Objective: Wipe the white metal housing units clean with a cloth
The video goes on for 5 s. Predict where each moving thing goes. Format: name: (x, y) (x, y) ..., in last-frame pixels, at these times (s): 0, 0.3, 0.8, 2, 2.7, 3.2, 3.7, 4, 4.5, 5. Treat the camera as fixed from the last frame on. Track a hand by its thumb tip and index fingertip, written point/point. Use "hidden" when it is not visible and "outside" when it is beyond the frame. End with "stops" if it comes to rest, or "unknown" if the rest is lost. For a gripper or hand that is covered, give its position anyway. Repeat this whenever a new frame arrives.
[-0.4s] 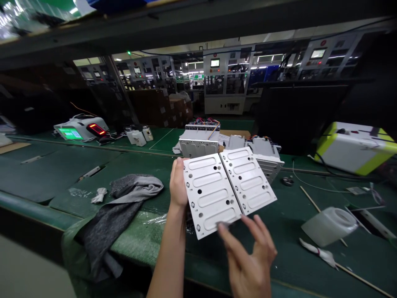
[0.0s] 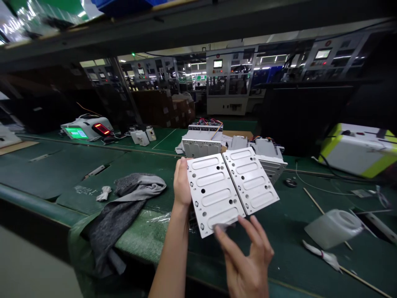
white metal housing unit with two slotted panels: (230, 190) (230, 191) (230, 192) (229, 191) (235, 195) (242, 203) (243, 206) (244, 204) (242, 199) (243, 201)
small grey wiping cloth: (221, 229) (219, 235) (250, 209) (214, 226) (222, 247) (241, 229) (258, 212) (272, 198) (234, 197) (230, 204)
left hand: (182, 157)/(193, 162) (182, 156)/(193, 163) (183, 157)/(194, 163) (181, 159)/(193, 165) (190, 163)/(193, 160) (193, 171)/(192, 164) (190, 172)/(193, 166) (186, 173)/(197, 176) (190, 169)/(202, 171) (193, 168)/(203, 175)
right hand: (232, 240)/(218, 229) (226, 245)/(214, 231) (246, 220)/(237, 206) (210, 242)/(202, 220) (224, 264)/(207, 246) unknown

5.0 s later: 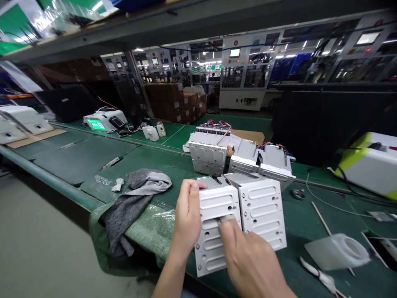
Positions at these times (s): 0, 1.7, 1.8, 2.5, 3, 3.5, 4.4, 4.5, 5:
white metal housing unit with two slotted panels: (239, 222) (240, 218) (240, 218) (236, 210) (236, 214) (238, 219) (236, 212) stops
small grey wiping cloth: (227, 220) hidden (274, 235) (230, 211) (217, 215) (217, 216) (310, 239) (297, 223) (239, 212)
left hand: (194, 183)/(204, 188) (193, 174)/(200, 184) (193, 174)/(200, 184) (193, 166)/(200, 177) (199, 172)/(200, 182) (200, 175)/(201, 185) (198, 167)/(200, 179) stops

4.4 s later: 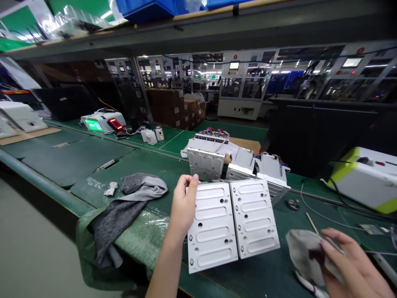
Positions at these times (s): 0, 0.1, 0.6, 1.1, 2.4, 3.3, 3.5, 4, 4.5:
small grey wiping cloth: (306, 253) (293, 236) (236, 222) (232, 218) (234, 227) (235, 228) (235, 222) (230, 198) (231, 194)
right hand: (316, 240)/(318, 231) (304, 234)/(302, 225) (242, 229)/(240, 221) (235, 229)/(233, 222) (242, 229)/(239, 222) (236, 218)/(235, 216) (238, 213)/(233, 211) (234, 198)/(228, 195) (232, 193)/(227, 192)

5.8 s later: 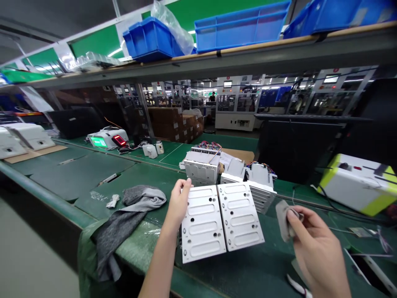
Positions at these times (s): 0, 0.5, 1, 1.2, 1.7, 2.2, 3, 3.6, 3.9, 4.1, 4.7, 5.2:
white metal housing unit with two slotted panels: (221, 219) (220, 213) (221, 219) (222, 221) (224, 228) (219, 224) (219, 221) (219, 221) (219, 222) stops
small grey wiping cloth: (287, 219) (293, 250) (233, 250) (229, 252) (215, 249) (211, 241) (209, 241) (213, 242) (213, 242) (213, 244) (212, 242) (211, 246)
left hand: (190, 179)/(192, 185) (192, 178)/(190, 176) unknown
right hand: (288, 211)/(287, 209) (300, 242)/(296, 235) (238, 242)/(237, 238) (228, 239)/(227, 238) (222, 256)/(213, 252) (226, 255)/(213, 261) (222, 264)/(212, 260) (224, 261)/(218, 257) (223, 263)/(215, 253) (226, 259)/(223, 259) (226, 255)/(218, 258) (222, 244)/(224, 262)

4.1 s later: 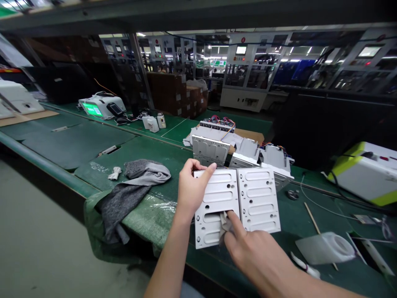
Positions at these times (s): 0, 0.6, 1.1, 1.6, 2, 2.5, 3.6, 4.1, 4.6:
white metal housing unit with two slotted panels: (238, 205) (240, 209) (239, 209) (239, 203) (242, 212) (239, 209) (240, 214) (241, 213) (240, 210)
small grey wiping cloth: (225, 224) (224, 224) (228, 230) (263, 241) (266, 248) (241, 257) (250, 249) (227, 246) (223, 243)
left hand: (213, 165)/(201, 171) (214, 168)/(202, 174) (213, 167)/(201, 173) (213, 162)/(200, 169) (215, 175)/(202, 181) (209, 185)/(198, 186) (213, 248)/(220, 239) (214, 249)/(220, 237) (210, 244)/(220, 234)
right hand: (238, 240)/(235, 240) (240, 238)/(232, 241) (241, 230)/(243, 248) (272, 236)/(270, 226) (267, 238)/(261, 233) (247, 250)/(231, 230) (261, 248)/(254, 240) (233, 249)/(231, 235) (237, 246)/(225, 235)

